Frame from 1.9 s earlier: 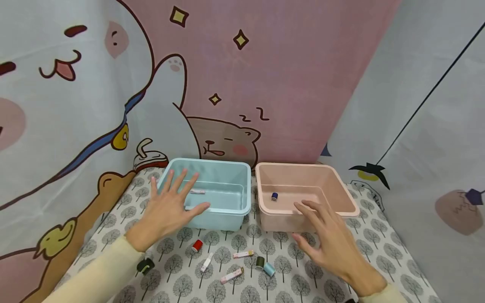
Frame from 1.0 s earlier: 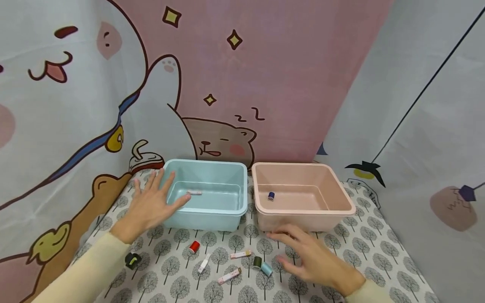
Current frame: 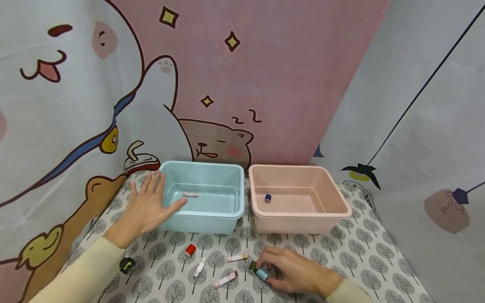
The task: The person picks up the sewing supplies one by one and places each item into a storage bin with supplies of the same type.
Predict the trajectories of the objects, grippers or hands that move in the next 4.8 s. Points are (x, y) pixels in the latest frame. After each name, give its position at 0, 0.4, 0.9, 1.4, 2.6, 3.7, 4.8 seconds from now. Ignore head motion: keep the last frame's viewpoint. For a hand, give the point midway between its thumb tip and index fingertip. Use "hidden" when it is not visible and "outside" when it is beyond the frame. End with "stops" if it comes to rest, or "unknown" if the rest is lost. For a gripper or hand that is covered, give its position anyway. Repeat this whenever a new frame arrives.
light blue thread spool: (262, 274) (264, 274) (271, 264) (277, 240) (288, 180) (276, 202) (276, 202)
right hand: (266, 277) (268, 276) (274, 267) (283, 243) (292, 184) (289, 181) (282, 213)

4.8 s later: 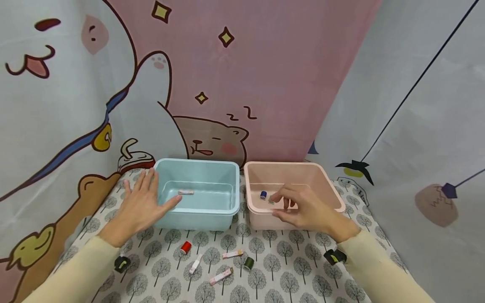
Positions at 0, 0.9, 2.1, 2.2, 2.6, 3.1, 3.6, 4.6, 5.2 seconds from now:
dark green thread spool: (249, 263) (249, 263) (248, 263) (248, 263) (249, 263) (252, 259) (258, 248) (270, 214) (279, 194)
right hand: (278, 210) (260, 248) (249, 270) (249, 270) (250, 271) (253, 267) (259, 255) (272, 219) (282, 200)

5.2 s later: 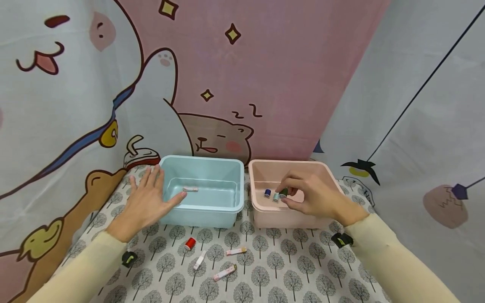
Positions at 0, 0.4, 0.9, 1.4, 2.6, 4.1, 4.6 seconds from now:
dark green thread spool: (283, 193) (289, 183) (292, 175) (293, 172) (289, 193) stops
right hand: (287, 199) (292, 186) (295, 178) (296, 176) (297, 174) (281, 204) (271, 216)

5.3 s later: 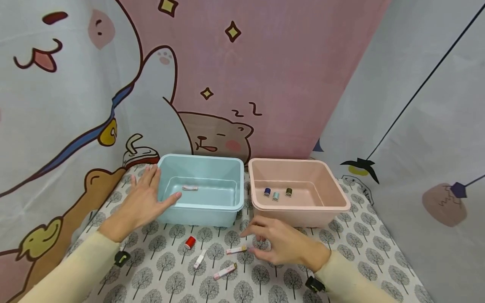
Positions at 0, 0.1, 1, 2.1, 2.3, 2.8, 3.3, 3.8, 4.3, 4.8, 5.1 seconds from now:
pink-white needle case with dark tip: (225, 271) (225, 271) (225, 271) (225, 270) (225, 269) (229, 261) (231, 246) (229, 226) (225, 206) (220, 185) (216, 176)
right hand: (250, 245) (247, 250) (231, 274) (232, 273) (233, 273) (236, 264) (239, 249) (238, 230) (235, 209) (229, 186) (224, 177)

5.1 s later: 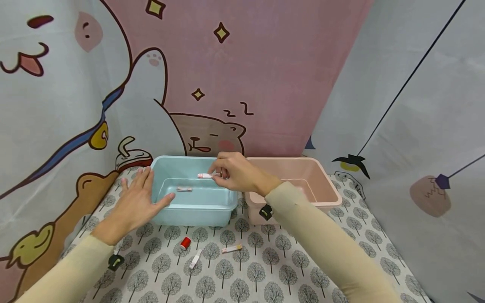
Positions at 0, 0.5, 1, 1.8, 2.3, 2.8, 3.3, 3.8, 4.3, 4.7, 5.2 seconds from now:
pink-white needle case with dark tip: (208, 176) (201, 167) (200, 163) (208, 197) stops
right hand: (217, 176) (209, 167) (209, 164) (213, 170) (216, 177) (223, 190) (231, 206) (236, 221) (238, 234) (238, 244) (236, 251)

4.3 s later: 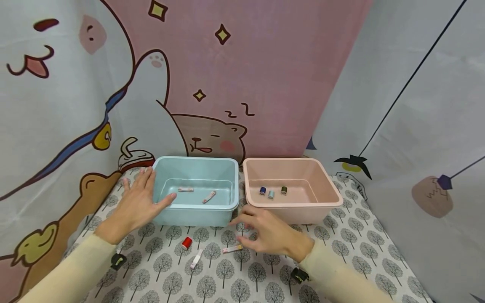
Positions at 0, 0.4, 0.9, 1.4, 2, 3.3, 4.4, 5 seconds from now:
pink-white needle case with gold tip: (233, 248) (233, 248) (233, 248) (233, 248) (232, 250) (235, 245) (235, 238) (234, 229)
right hand: (238, 234) (239, 243) (236, 251) (236, 253) (237, 253) (240, 248) (241, 242) (241, 233)

